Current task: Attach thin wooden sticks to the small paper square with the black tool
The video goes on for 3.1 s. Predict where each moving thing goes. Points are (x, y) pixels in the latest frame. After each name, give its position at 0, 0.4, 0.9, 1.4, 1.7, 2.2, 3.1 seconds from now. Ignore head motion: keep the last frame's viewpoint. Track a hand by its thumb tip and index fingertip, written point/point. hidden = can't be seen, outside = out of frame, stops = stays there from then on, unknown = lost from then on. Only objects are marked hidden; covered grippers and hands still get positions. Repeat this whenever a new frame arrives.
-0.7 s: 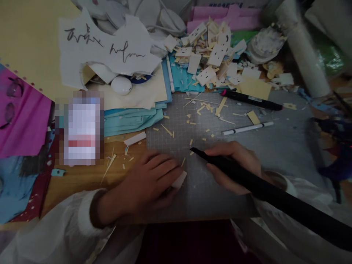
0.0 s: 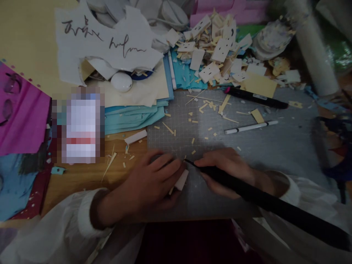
long black pen-shaped tool: (267, 202) (268, 214) (288, 184) (293, 179) (290, 175) (294, 173) (275, 207)
small paper square with thin sticks attached: (181, 180) (181, 180) (178, 179) (170, 169) (170, 168) (177, 170) (179, 174)
left hand: (178, 186)/(185, 167) (177, 187)/(185, 167) (175, 192)/(188, 164) (159, 172)/(177, 157) (171, 176)/(165, 169) (173, 178)/(175, 163) (176, 180)/(180, 163)
right hand: (204, 172)/(197, 169) (204, 174)/(197, 178) (224, 159)/(225, 152) (218, 151)/(217, 133) (217, 148)/(216, 134) (227, 145)/(221, 130) (204, 167)/(201, 161)

